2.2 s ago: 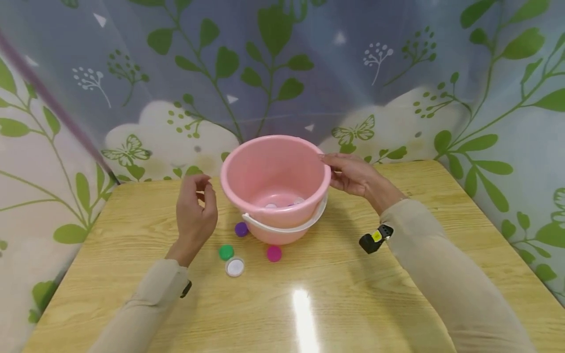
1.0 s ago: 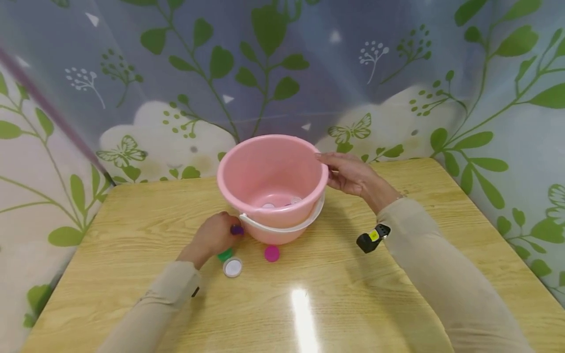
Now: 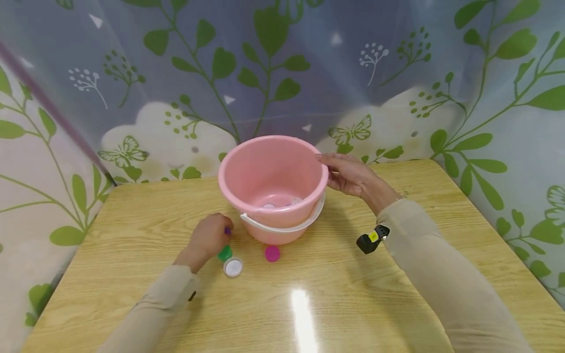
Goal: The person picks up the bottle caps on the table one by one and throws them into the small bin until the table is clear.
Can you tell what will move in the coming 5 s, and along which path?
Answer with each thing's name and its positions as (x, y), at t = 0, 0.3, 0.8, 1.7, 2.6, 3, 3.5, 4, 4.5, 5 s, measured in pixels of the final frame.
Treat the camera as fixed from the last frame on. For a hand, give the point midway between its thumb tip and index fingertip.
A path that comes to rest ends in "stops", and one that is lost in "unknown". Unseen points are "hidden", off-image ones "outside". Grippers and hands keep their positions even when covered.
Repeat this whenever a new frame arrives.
purple bottle cap: (228, 230) (217, 221) (200, 179) (256, 160) (264, 171) (264, 173) (279, 202) stops
left hand: (232, 230) (224, 218) (211, 177) (264, 160) (273, 171) (272, 172) (272, 171) (267, 166) (252, 152) (204, 160)

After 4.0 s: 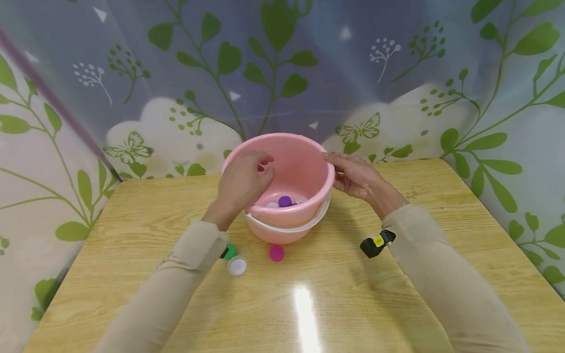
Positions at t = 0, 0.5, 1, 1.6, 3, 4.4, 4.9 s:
green bottle cap: (230, 251) (230, 251) (230, 251) (230, 251) (227, 254) (195, 175) (236, 157)
left hand: (273, 165) (258, 150) (209, 158) (231, 225) (236, 252) (207, 176) (244, 157)

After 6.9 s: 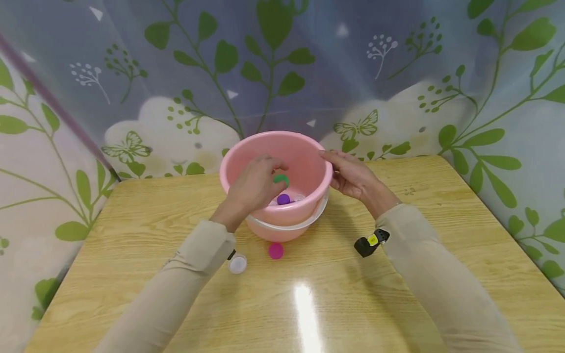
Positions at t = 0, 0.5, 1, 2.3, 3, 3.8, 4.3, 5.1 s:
white bottle cap: (237, 263) (237, 263) (237, 263) (237, 263) (236, 262) (238, 263) (227, 250) (199, 180)
left hand: (285, 176) (283, 171) (261, 151) (247, 243) (245, 257) (246, 258) (238, 245) (211, 178)

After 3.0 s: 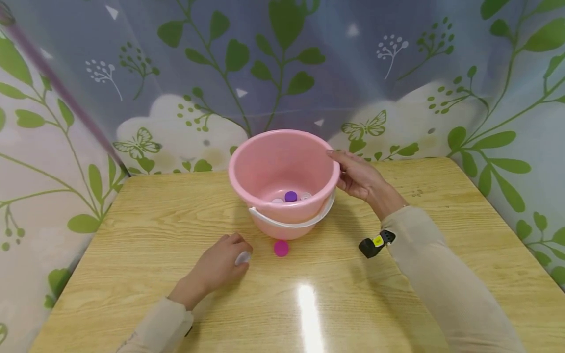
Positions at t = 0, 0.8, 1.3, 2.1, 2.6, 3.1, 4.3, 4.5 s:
white bottle cap: (243, 258) (244, 260) (234, 246) (207, 177) (247, 158) (280, 167) (286, 173) (283, 178)
left hand: (251, 254) (252, 255) (244, 242) (219, 175) (256, 158) (289, 164) (296, 172) (296, 171)

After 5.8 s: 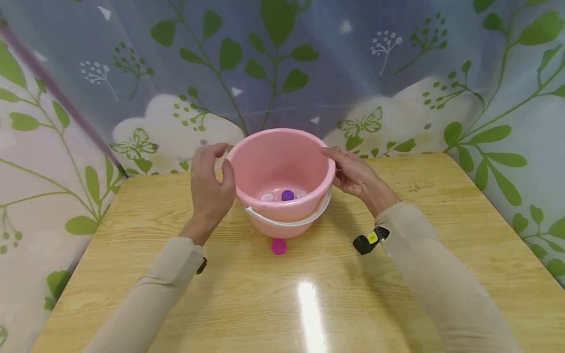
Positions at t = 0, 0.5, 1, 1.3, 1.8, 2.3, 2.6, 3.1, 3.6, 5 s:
magenta bottle cap: (279, 246) (279, 246) (279, 246) (279, 246) (279, 246) (280, 249) (275, 255) (264, 253) (253, 250) (261, 163)
left hand: (232, 155) (221, 196) (246, 227) (262, 240) (278, 244) (283, 248) (278, 251) (272, 255) (260, 245) (270, 164)

